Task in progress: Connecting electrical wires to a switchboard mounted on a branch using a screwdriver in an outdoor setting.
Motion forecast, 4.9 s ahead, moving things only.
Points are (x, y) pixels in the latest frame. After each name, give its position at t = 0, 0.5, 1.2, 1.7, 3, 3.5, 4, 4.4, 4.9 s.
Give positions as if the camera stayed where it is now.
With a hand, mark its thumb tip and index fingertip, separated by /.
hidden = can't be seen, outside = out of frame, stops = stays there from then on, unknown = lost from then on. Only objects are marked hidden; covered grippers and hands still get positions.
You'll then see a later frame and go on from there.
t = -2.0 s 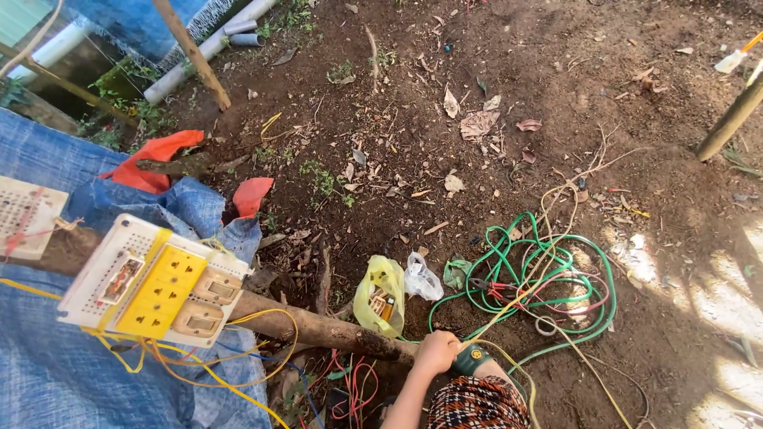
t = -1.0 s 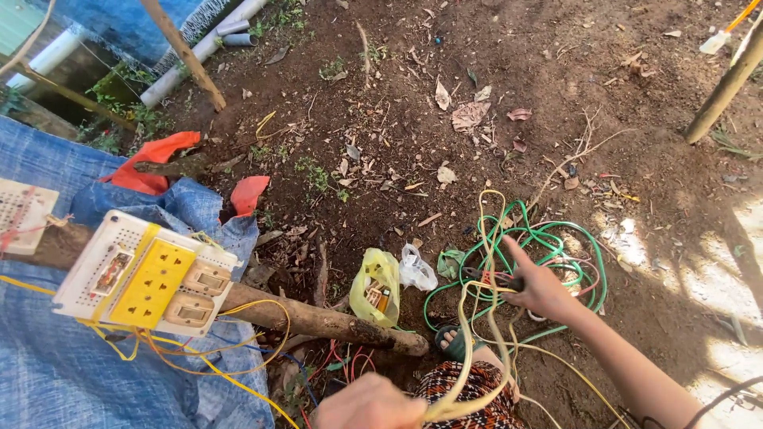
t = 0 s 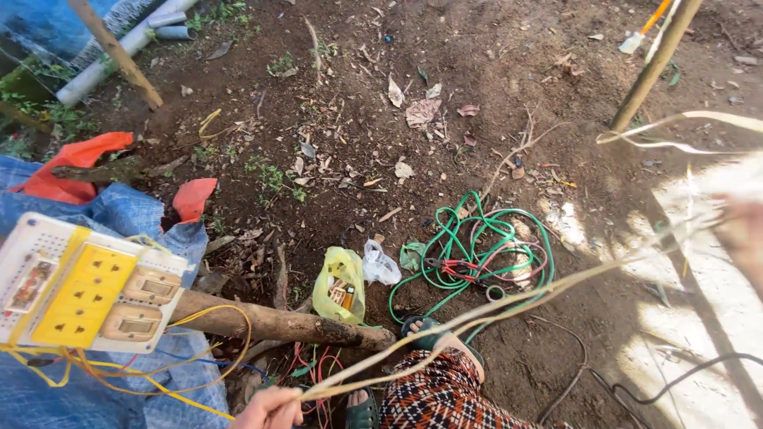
pale yellow twin wire: (584, 276) (483, 297) (486, 345) (460, 348) (417, 345) (423, 326) (411, 325) (337, 362) (309, 351)
small dark-handled screwdriver: (512, 244) (494, 278) (368, 358) (358, 364) hidden hidden hidden (225, 300) (250, 275)
left hand: (292, 408)/(296, 385) (334, 374)/(338, 367) (328, 375)/(333, 361) (329, 379)/(328, 366) (293, 331)/(300, 328) (276, 287)/(283, 285) (256, 272)/(262, 268) (251, 307)/(262, 302) (246, 309)/(262, 308)
right hand: (731, 223)/(716, 204) (491, 288)/(478, 267) (353, 390)/(355, 384) (341, 391)/(346, 385) outside unknown

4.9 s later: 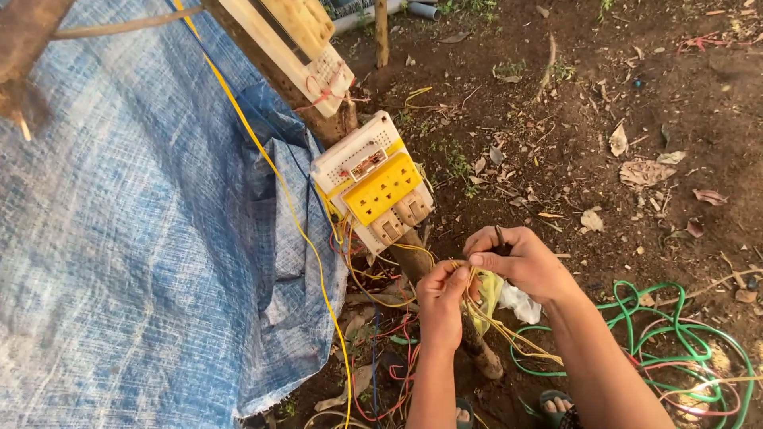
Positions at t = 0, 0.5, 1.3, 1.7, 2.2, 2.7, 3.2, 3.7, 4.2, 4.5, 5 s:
small dark-handled screwdriver: (501, 242) (491, 251) (493, 257) (495, 259) (496, 258) (505, 254) (506, 255) (504, 254) (507, 259) (504, 261) (498, 268)
left hand: (464, 266)/(476, 273) (453, 278)/(459, 274) (460, 285)/(463, 278) (463, 287)/(464, 282) (464, 288)/(467, 283) (469, 289)/(471, 286) (471, 291)/(473, 287) (475, 292)/(474, 285) (471, 290)/(472, 284) (470, 289)/(472, 285) (470, 285)/(474, 284)
right hand: (464, 257)/(468, 259) (460, 262)/(471, 268) (466, 275)/(459, 270) (465, 278)/(460, 275) (466, 276)/(463, 277) (477, 271)/(469, 268) (477, 273)/(471, 273) (474, 270)/(467, 273) (477, 278)/(472, 268) (473, 278)/(472, 275) (466, 279)/(462, 269)

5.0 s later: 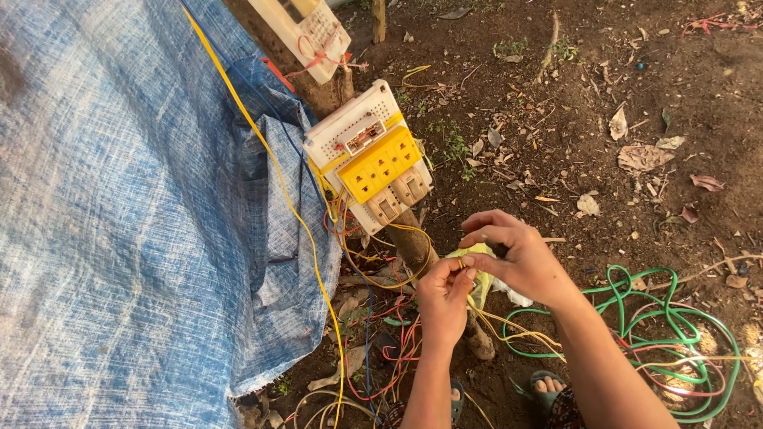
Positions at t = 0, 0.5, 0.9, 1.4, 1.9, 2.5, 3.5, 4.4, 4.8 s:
pale yellow twin wire: (508, 327) (506, 324) (502, 314) (466, 232) (570, 193) (573, 296) (562, 272) (548, 259) (531, 260)
small dark-handled screwdriver: (498, 249) (490, 250) (491, 243) (493, 235) (462, 165) (454, 168) (434, 160) (427, 153) (425, 162)
left hand: (467, 267)/(472, 266) (471, 265)/(474, 267) (440, 242)/(446, 240) (442, 224)/(446, 220) (475, 234)/(478, 226) (459, 230)/(463, 224) (484, 234)/(486, 228) stops
right hand: (464, 260)/(461, 250) (459, 258)/(459, 250) (448, 263)/(439, 262) (461, 237)/(454, 241) (452, 164)/(455, 169) (455, 166)/(454, 170) (439, 159)/(452, 169) (430, 152)/(444, 157) (432, 148)/(448, 169)

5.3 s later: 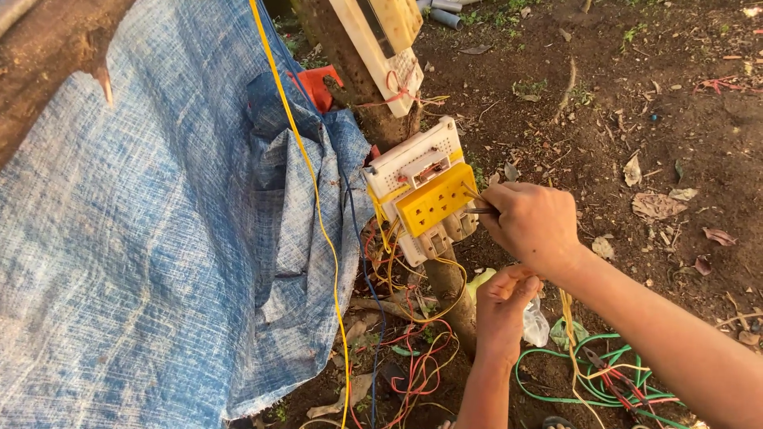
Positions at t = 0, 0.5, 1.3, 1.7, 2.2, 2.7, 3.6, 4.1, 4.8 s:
pale yellow twin wire: (566, 310) (568, 293) (555, 273) (556, 281) (561, 276) (552, 282) (544, 344) stops
small dark-handled screwdriver: (482, 211) (482, 188) (475, 174) (484, 194) (477, 184) (472, 178) hidden hidden hidden
left hand: (538, 278)/(539, 270) (562, 284)/(544, 248) (565, 291)/(569, 271) (559, 287)/(569, 281) (566, 288)/(573, 272) (561, 296)/(555, 273) (513, 322)/(504, 289) (451, 376)/(449, 352) (459, 385)/(455, 363)
right hand: (481, 198)/(498, 213) (474, 189)/(480, 190) (462, 190)/(467, 205) (471, 197)/(483, 213) (463, 186)/(470, 199) (460, 185)/(470, 199) outside outside outside

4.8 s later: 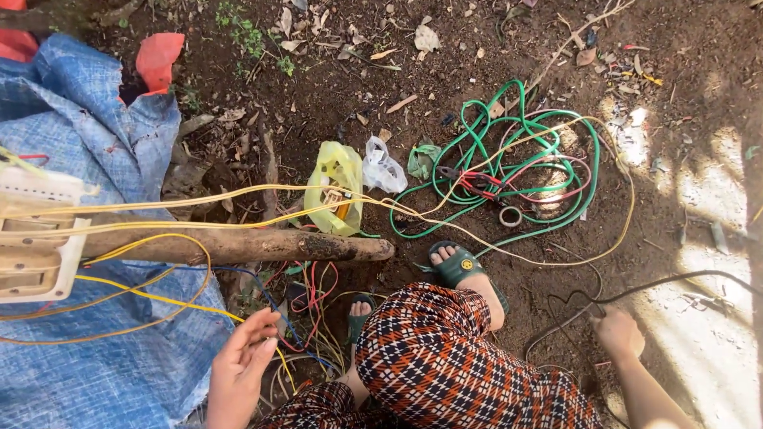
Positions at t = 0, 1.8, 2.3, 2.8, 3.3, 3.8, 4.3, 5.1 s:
small dark-handled screwdriver: hidden hidden hidden hidden hidden (284, 277) (294, 267) (404, 223)
thin dark brown wire: (590, 304) (624, 292) (609, 286) (595, 279) (570, 317) (339, 414) (303, 382) (322, 340)
left hand: (269, 340)/(269, 312) (256, 396)/(248, 368) (264, 427)/(253, 397) (284, 407)/(278, 370) (316, 378)/(318, 340) (317, 285)/(324, 264) (299, 275)/(297, 286) (279, 274)/(285, 277)
right hand: (596, 315)/(593, 317) (730, 269)/(733, 261) unknown

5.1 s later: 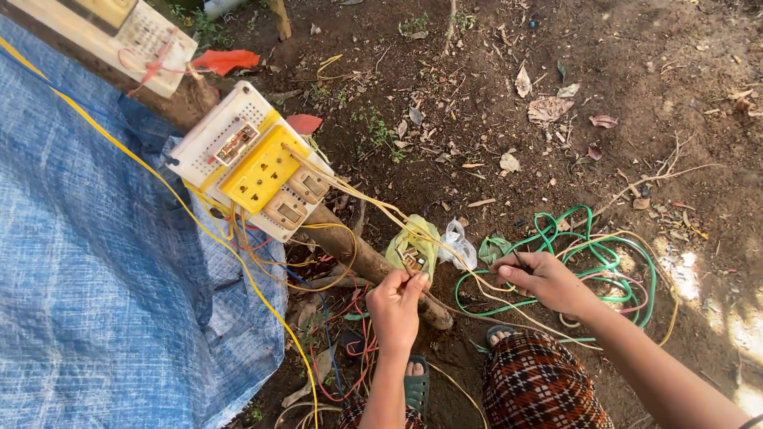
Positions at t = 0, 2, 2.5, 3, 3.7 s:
small dark-handled screwdriver: (522, 265) (593, 310) (593, 310) (593, 310) hidden
red-handled pliers: hidden (523, 285) (523, 282) (537, 283) (505, 301)
thin dark brown wire: (477, 315) hidden hidden hidden (363, 402)
right hand: (500, 272)/(489, 273) (540, 303)/(539, 302) (534, 300)/(533, 297) (547, 297)/(547, 295) (511, 343)/(475, 319)

